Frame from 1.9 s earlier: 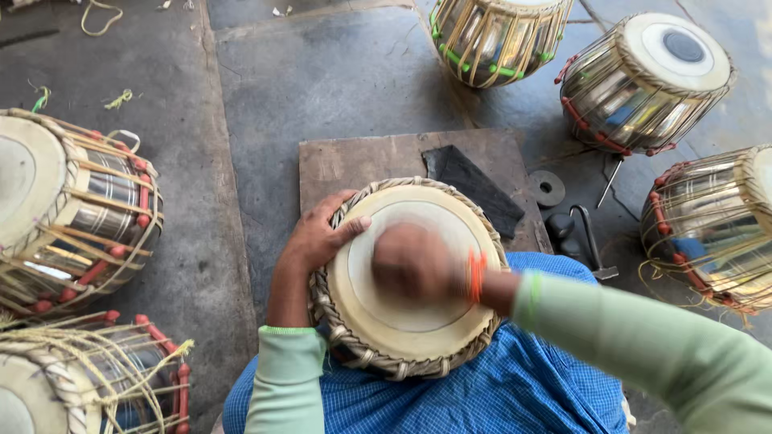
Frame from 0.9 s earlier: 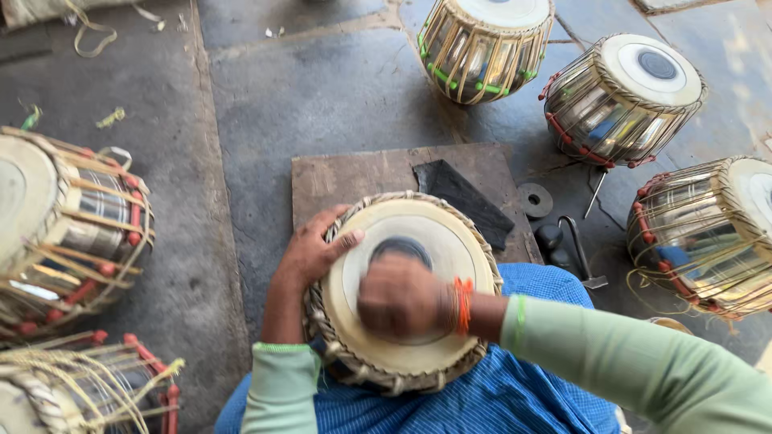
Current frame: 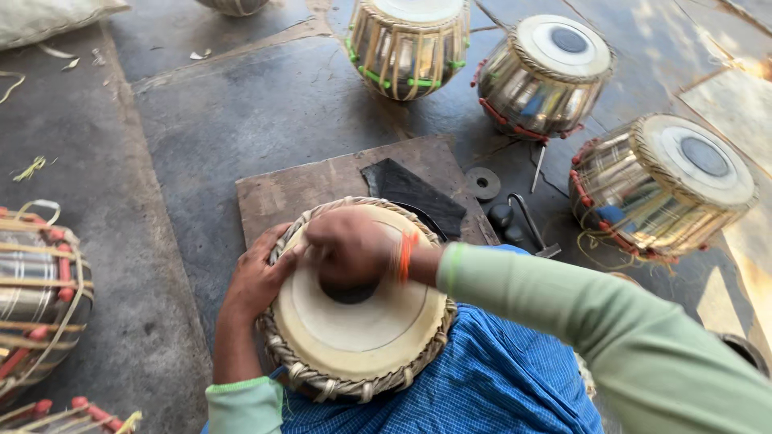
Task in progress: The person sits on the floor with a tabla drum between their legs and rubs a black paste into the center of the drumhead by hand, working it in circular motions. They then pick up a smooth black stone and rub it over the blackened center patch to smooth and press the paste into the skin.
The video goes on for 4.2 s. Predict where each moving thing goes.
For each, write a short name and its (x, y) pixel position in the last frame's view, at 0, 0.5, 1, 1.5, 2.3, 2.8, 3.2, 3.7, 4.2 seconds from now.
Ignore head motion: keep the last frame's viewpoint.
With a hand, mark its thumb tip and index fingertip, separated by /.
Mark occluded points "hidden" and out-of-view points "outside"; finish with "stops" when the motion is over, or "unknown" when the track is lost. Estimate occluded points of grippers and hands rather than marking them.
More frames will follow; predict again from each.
tabla drum with cream head and braided rim: (356, 297) (354, 297) (362, 297) (370, 292) stops
left hand: (302, 247)/(292, 224) (303, 247)/(293, 224) (305, 246)/(296, 222) (311, 242)/(299, 220) (305, 238)/(301, 219) (303, 236)/(299, 220) (301, 237)/(300, 221) (297, 230)/(300, 220) (295, 232)/(299, 221)
right hand: (316, 265)/(325, 256) (314, 299)/(324, 287) (306, 261)/(319, 248) (321, 311)/(329, 294) (309, 275)/(318, 263) (316, 266)/(306, 256) (309, 288)/(318, 277) (317, 280)/(323, 272) (304, 264)/(320, 254)

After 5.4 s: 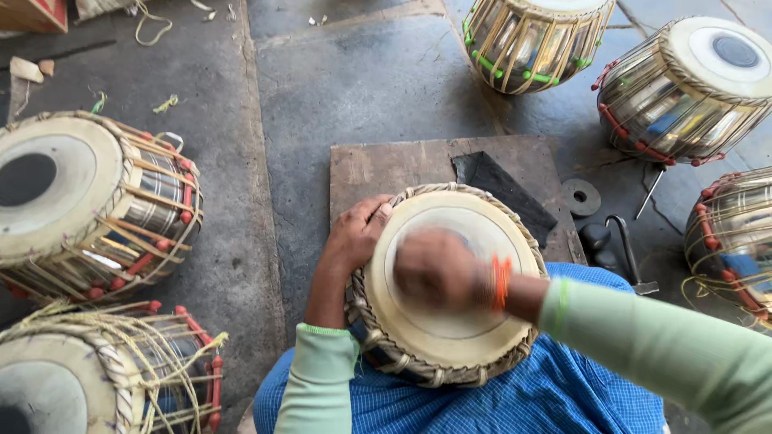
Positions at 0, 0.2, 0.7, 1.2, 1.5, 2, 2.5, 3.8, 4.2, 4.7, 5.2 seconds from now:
right hand: (409, 275)/(414, 266) (400, 254)/(409, 246) (411, 284)/(412, 272) (422, 239)/(439, 236) (428, 235)/(445, 235) (427, 279)/(442, 274) (424, 263)/(442, 261) (425, 283)/(438, 277) (435, 276)/(448, 272) (409, 238)/(421, 232) (399, 254)/(405, 245)

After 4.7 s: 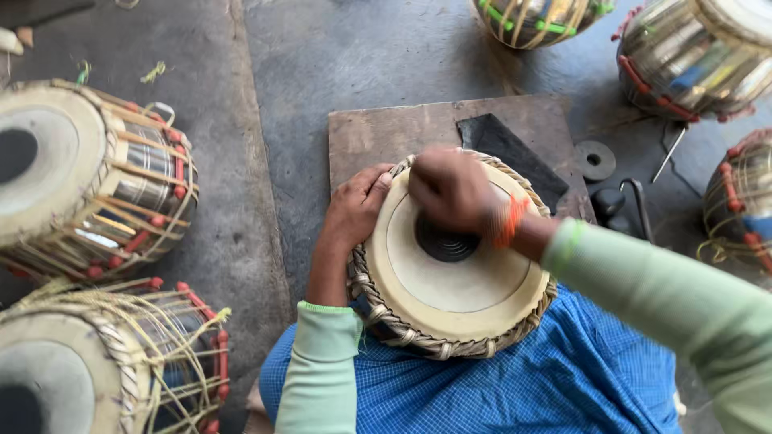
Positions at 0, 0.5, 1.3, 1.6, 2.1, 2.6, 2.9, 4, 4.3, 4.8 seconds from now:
right hand: (411, 208)/(424, 202) (401, 224)/(407, 215) (404, 241)/(405, 229) (403, 253)/(410, 242) (405, 229)/(410, 216) (404, 221)/(407, 206) (391, 219)/(403, 209) (414, 199)/(428, 194) (433, 212)/(448, 210) (425, 236)/(440, 230)

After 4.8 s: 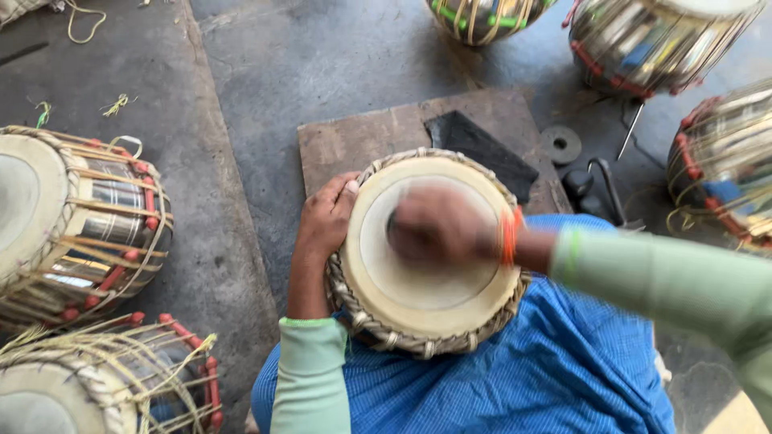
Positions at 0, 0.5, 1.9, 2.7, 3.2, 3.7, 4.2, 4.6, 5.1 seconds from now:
smooth black polishing stone: hidden hidden hidden hidden hidden hidden (368, 188) (384, 186) (403, 184)
right hand: (400, 239)/(415, 230) (404, 248)/(418, 238) (415, 251)/(425, 242) (378, 232)/(389, 224) (368, 234)/(372, 224) (386, 269)/(383, 259) (359, 219)/(365, 210) (394, 218)/(400, 209) (433, 234)/(436, 224)

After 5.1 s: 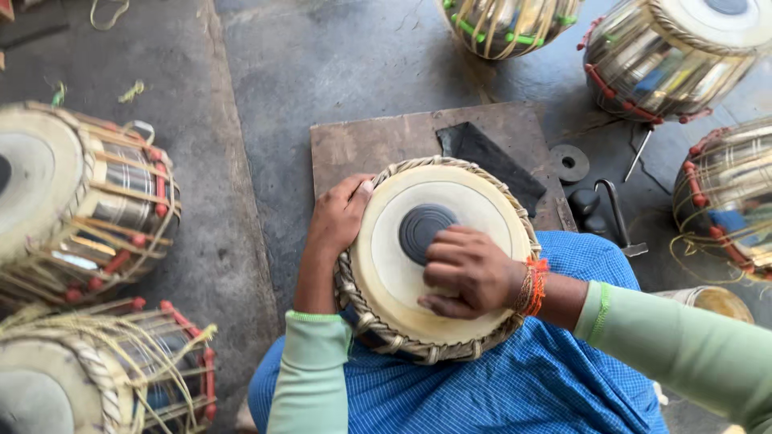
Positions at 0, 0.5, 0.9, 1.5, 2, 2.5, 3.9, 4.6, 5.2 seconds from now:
smooth black polishing stone: (415, 190) (434, 189) (427, 178) (425, 181) (424, 184) hidden hidden hidden (534, 198)
left hand: (367, 181)/(372, 173) (365, 184)/(368, 175) (364, 183)/(367, 177) (367, 183)/(371, 175) (365, 184)/(370, 176) (367, 182)/(371, 174) (366, 185)/(371, 178) (365, 183)/(367, 177) (373, 203)/(332, 156)
right hand: (440, 242)/(444, 231) (414, 210)/(434, 208) (410, 206)/(426, 202) (411, 249)/(421, 245) (408, 215)/(421, 214) (394, 266)/(414, 255) (401, 292)/(402, 279) (395, 280)/(401, 274) (541, 158)/(534, 172)

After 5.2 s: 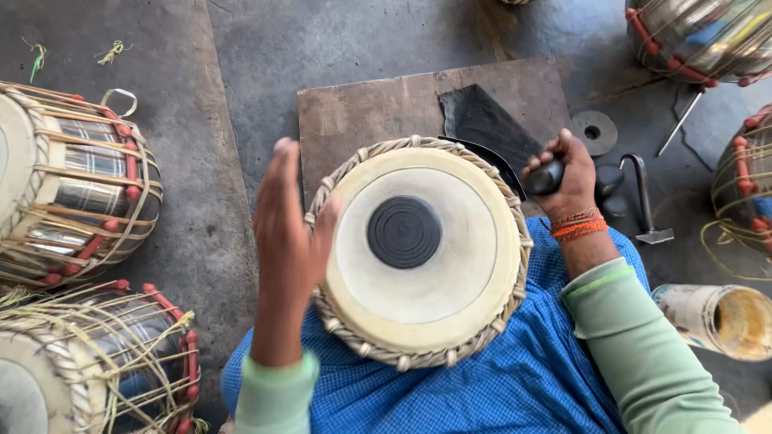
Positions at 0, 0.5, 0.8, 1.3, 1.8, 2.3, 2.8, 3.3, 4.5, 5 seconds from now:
tabla drum with cream head and braided rim: (417, 251) (417, 251) (417, 251) (423, 248) (416, 243) (414, 245) (415, 247) (408, 249) (401, 248) (401, 248)
smooth black polishing stone: (544, 177) (541, 177) (575, 236) (336, 270) hidden hidden hidden hidden hidden hidden
black rubber sheet wrapping paste: (489, 129) (489, 129) (489, 129) (489, 129) (489, 129) (489, 129) (489, 129) (489, 129) (497, 134) (512, 131)
left hand: (342, 195)/(292, 142) (439, 359)/(395, 273) (495, 384)/(427, 292) (355, 258)/(347, 250) (420, 184)/(425, 175) (459, 207)/(456, 208) (409, 162)/(403, 172) (476, 211)/(465, 214) (401, 175)/(396, 192) (412, 185)/(405, 203)
right hand: (557, 130)/(547, 147) (559, 135)/(546, 147) (612, 208)/(566, 227) (454, 328)/(443, 242) (451, 152)/(438, 137) (455, 149)/(439, 145) (459, 151)/(444, 147) (460, 146)/(443, 148) (470, 151)/(475, 148) (512, 168)/(505, 123)

